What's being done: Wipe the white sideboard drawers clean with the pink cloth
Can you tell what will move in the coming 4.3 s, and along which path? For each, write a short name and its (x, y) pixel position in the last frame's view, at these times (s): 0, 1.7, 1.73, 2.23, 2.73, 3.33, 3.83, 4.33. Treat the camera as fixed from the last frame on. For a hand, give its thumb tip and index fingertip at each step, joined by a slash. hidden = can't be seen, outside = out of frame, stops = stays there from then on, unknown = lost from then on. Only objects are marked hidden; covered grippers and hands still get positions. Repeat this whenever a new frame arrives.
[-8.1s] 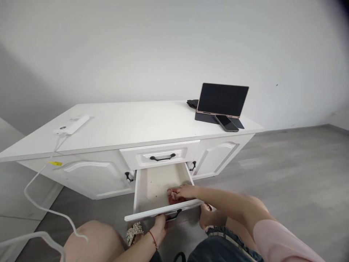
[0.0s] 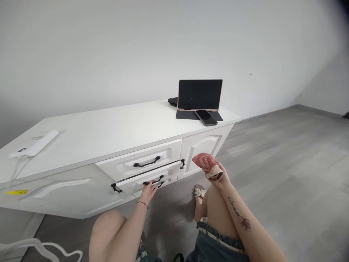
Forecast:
pink patterned cloth: hidden (175, 175) (175, 175) (209, 167) (208, 166) (213, 164) (226, 169) (230, 171)
left hand: (153, 182)/(151, 182) (134, 175)/(133, 174) (132, 176)/(132, 175) (108, 195)/(107, 190) (129, 182)/(127, 175) (126, 182)/(124, 175) (92, 206)/(88, 203) (89, 215)/(85, 212)

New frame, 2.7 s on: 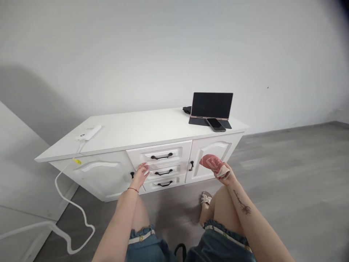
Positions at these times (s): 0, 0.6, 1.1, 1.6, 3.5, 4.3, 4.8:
pink patterned cloth: (214, 165) (219, 164) (231, 170) (234, 172) (197, 171) (212, 174) (222, 176)
white drawer with black handle: (161, 155) (161, 155) (161, 155) (161, 155) (161, 155) (160, 156) (162, 168)
left hand: (147, 169)/(145, 164) (144, 169)/(143, 164) (119, 183)/(116, 180) (116, 189)/(114, 185) (143, 177)/(142, 175) (159, 158)/(159, 157) (161, 172)/(159, 172)
right hand: (219, 161)/(215, 161) (224, 162)/(220, 160) (235, 168)/(234, 165) (240, 170)/(235, 167) (200, 168)/(199, 170) unknown

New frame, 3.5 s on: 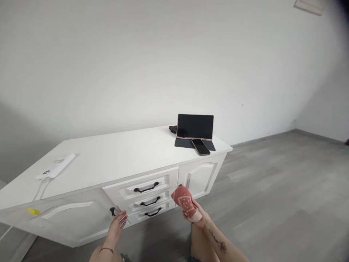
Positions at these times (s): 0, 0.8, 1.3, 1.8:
pink patterned cloth: (186, 202) (201, 205) (211, 207) hidden
white drawer with black handle: (146, 186) (146, 187) (146, 204) (149, 222)
left hand: (126, 215)/(125, 212) (144, 190)/(143, 189) (145, 210)/(142, 211) (146, 228)/(145, 228)

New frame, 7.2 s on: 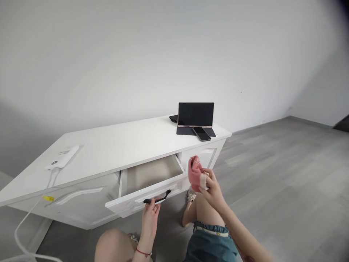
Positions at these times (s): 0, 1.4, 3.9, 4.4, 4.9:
pink patterned cloth: (197, 175) (135, 206) (198, 180) hidden hidden
white drawer with black handle: (154, 196) (156, 194) (155, 192) (153, 179) (151, 170)
left hand: (154, 200)/(152, 201) (146, 209)/(150, 204) (154, 199)/(152, 200) (152, 183)/(150, 185) (150, 173)/(148, 176)
right hand: (200, 186)/(196, 179) (142, 212)/(136, 210) (201, 176)/(202, 175) unknown

